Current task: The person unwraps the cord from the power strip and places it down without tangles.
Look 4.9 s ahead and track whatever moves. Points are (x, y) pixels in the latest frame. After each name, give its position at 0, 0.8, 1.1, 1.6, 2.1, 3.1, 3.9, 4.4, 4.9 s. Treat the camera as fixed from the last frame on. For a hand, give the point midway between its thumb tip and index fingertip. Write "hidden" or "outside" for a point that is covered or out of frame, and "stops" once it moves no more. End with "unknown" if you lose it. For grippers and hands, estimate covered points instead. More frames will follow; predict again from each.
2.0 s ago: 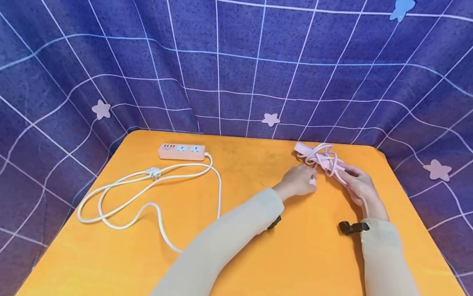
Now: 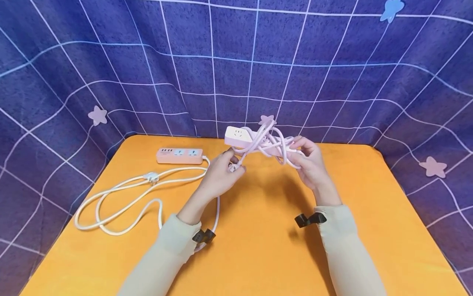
lilac-pink power strip with pink cord: (261, 142) (262, 144) (264, 147) (265, 150) (267, 150) (271, 150) (272, 148) (273, 146) (276, 142)
left hand: (239, 164) (238, 162) (234, 161) (232, 156) (228, 146) (230, 130) (229, 124) (228, 132) (230, 156)
right hand: (285, 153) (288, 154) (290, 156) (292, 157) (293, 157) (296, 156) (296, 155) (298, 153) (300, 150)

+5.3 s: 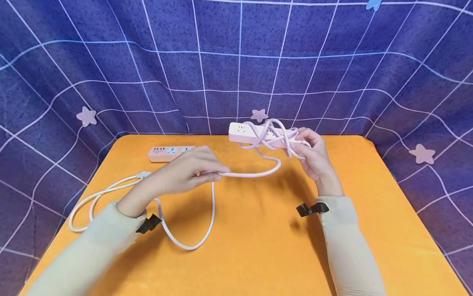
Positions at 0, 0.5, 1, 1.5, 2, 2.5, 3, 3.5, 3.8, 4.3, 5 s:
lilac-pink power strip with pink cord: (265, 136) (265, 137) (264, 137) (264, 138) (265, 137) (264, 137) (264, 138) (263, 140) (261, 142) stops
left hand: (219, 175) (223, 196) (223, 201) (224, 201) (233, 199) (242, 179) (241, 184) (239, 190) (230, 190) (213, 175) (207, 144)

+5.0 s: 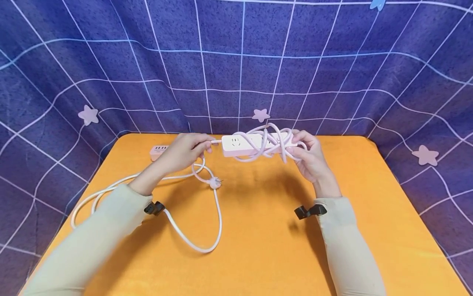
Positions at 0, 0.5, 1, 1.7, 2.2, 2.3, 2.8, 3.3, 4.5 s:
lilac-pink power strip with pink cord: (260, 144) (261, 143) (262, 142) (266, 138) (268, 136) (269, 135) (269, 133) (268, 135) (264, 136)
left hand: (209, 143) (213, 126) (211, 115) (211, 120) (208, 136) (208, 141) (204, 159) (200, 185) (205, 174)
right hand: (286, 147) (287, 147) (286, 146) (289, 143) (291, 141) (292, 141) (294, 140) (291, 142) (289, 143)

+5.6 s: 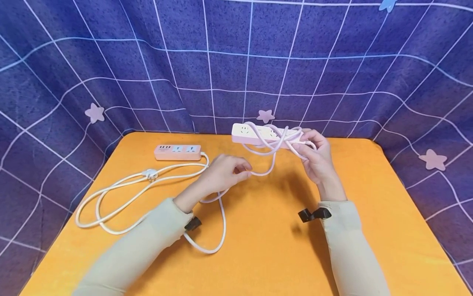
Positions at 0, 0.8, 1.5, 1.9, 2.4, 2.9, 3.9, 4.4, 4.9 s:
left hand: (247, 172) (246, 175) (242, 170) (236, 161) (231, 154) (226, 141) (216, 125) (220, 129) (220, 140)

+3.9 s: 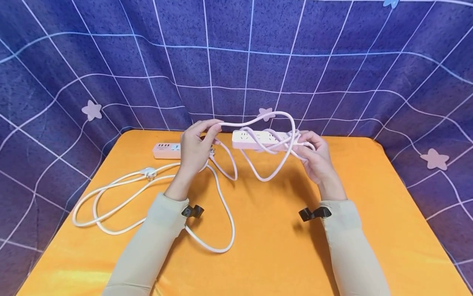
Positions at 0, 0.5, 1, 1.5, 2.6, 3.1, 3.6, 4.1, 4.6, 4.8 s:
lilac-pink power strip with pink cord: (269, 141) (271, 138) (274, 136) stops
left hand: (216, 123) (220, 127) (220, 139) (230, 167) (232, 233) (220, 228) (224, 186) (229, 155) (240, 151) (241, 151)

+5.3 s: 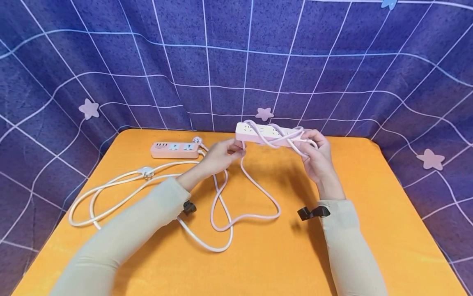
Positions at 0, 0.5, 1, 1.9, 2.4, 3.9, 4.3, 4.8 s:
left hand: (240, 151) (240, 152) (239, 151) (232, 135) (229, 132) (235, 176) (246, 198) (248, 211)

